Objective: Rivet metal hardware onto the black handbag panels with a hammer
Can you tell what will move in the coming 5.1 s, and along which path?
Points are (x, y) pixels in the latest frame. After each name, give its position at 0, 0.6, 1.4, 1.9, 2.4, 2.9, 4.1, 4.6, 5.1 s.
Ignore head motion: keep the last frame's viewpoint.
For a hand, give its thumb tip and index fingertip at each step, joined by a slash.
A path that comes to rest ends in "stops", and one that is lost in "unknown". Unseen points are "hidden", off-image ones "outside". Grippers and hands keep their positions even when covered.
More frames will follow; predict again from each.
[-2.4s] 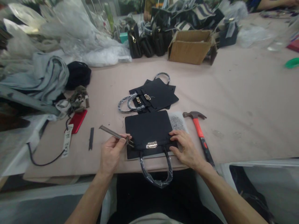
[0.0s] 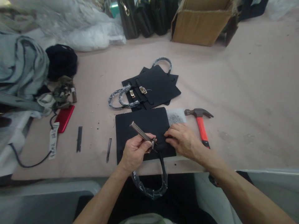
two-pronged steel punch: (142, 133) (143, 134) (150, 136) (154, 137) (152, 142) (149, 140) (154, 148) (157, 150) (158, 140)
left hand: (152, 141)/(154, 137) (152, 141)/(154, 137) (159, 143)/(160, 139) (161, 143)/(165, 141) (161, 146)/(163, 143) (159, 145)/(160, 142) (164, 149)/(165, 146) (165, 150)/(167, 148) (166, 146)/(168, 145)
right hand: (167, 138)/(165, 137) (164, 139)/(165, 136) (164, 134)/(165, 132) (167, 131)/(163, 131) (168, 136)/(164, 132) (164, 138)/(163, 131) (165, 138)/(163, 131) (165, 138)/(163, 131) (170, 137)/(165, 133)

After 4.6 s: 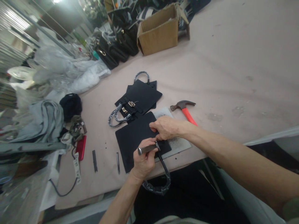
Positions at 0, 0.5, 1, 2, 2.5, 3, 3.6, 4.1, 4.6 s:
red-handled claw hammer: (189, 117) (189, 117) (189, 117) (189, 117) (189, 117) (191, 123) (198, 156) hidden hidden
two-pronged steel punch: (148, 149) (147, 140) (146, 140) (150, 141) (153, 142) (157, 136) (158, 135) (160, 137) (159, 140)
left hand: (155, 147)/(156, 145) (155, 144)/(156, 142) (154, 143)/(156, 142) (155, 145)/(158, 142) (157, 146)/(159, 143) (159, 146)/(160, 145) stops
right hand: (157, 137)/(155, 132) (160, 135)/(156, 133) (173, 153)/(162, 151) (174, 156)/(161, 149) (176, 152)/(167, 146) (192, 135)/(194, 136) (217, 203)/(238, 199) unknown

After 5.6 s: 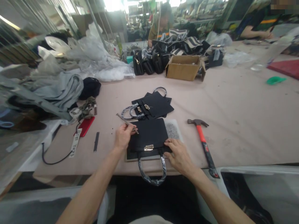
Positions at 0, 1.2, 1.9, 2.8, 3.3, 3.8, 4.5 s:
two-pronged steel punch: (126, 123) (107, 133) stops
flat dark metal punch: (96, 141) (96, 141) (97, 136) (89, 145) (109, 145) (123, 140) (136, 142)
left hand: (133, 124)/(134, 127) (131, 155)/(140, 154) (97, 140)/(98, 141) (94, 145)/(91, 147) (113, 146)/(111, 141) (130, 142)/(127, 140) (141, 144)/(143, 142)
right hand: (167, 151)/(165, 145) (168, 148)/(162, 152) (156, 140)/(157, 142) stops

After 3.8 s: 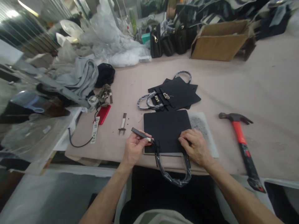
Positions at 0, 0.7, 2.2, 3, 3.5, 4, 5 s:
red-handled claw hammer: (241, 139) (241, 139) (241, 139) (244, 138) (209, 148) (256, 155) (231, 137)
flat dark metal punch: (142, 134) (159, 134) (167, 137) (167, 140) (166, 142) (167, 140) (170, 148)
left hand: (150, 138)/(146, 134) (161, 140)/(163, 138) (166, 141)/(168, 140) (167, 143)/(170, 141) (167, 143)/(170, 142) (167, 143)/(169, 142) (167, 146)/(170, 145)
right hand: (180, 137)/(181, 142) (181, 137)/(181, 141) (183, 138)/(183, 142) (234, 135)/(241, 142) (226, 163)/(232, 172) (227, 168)/(231, 176) (177, 137)/(177, 139)

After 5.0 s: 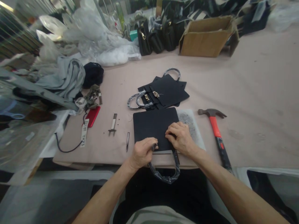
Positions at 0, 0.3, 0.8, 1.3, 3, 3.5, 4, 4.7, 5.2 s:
black handbag panel with handle: (156, 129) (156, 128) (157, 127) (158, 127) (154, 128) (154, 128) (155, 130) (154, 131) (149, 135)
red-handled claw hammer: (217, 131) (217, 131) (217, 131) (217, 131) (193, 144) (208, 138) (219, 133) stops
flat dark metal punch: (154, 147) (146, 134) (151, 135) (155, 134) (161, 138) (160, 134) (132, 127) (119, 124) (119, 124)
left hand: (155, 144)/(158, 143) (151, 138)/(153, 137) (156, 138)/(158, 137) (158, 138)/(161, 137) (161, 141)/(163, 140) (165, 137)/(165, 131) (142, 127)/(144, 124) (137, 128)/(136, 131) (128, 133)/(128, 132)
right hand: (166, 135)/(166, 136) (166, 135)/(167, 135) (166, 135)/(167, 135) (170, 133)/(169, 133) (218, 169)/(224, 175) unknown

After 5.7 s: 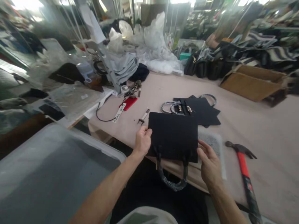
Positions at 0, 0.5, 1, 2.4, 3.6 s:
black handbag panel with handle: (174, 136) (185, 139) (184, 139) (188, 140) (188, 140)
thin round steel punch: hidden hidden (159, 139) (186, 141) (186, 144)
left hand: (151, 130)/(152, 131) (160, 128)/(162, 126) (157, 135)/(156, 136) (189, 142)/(186, 143) (186, 146)/(188, 149)

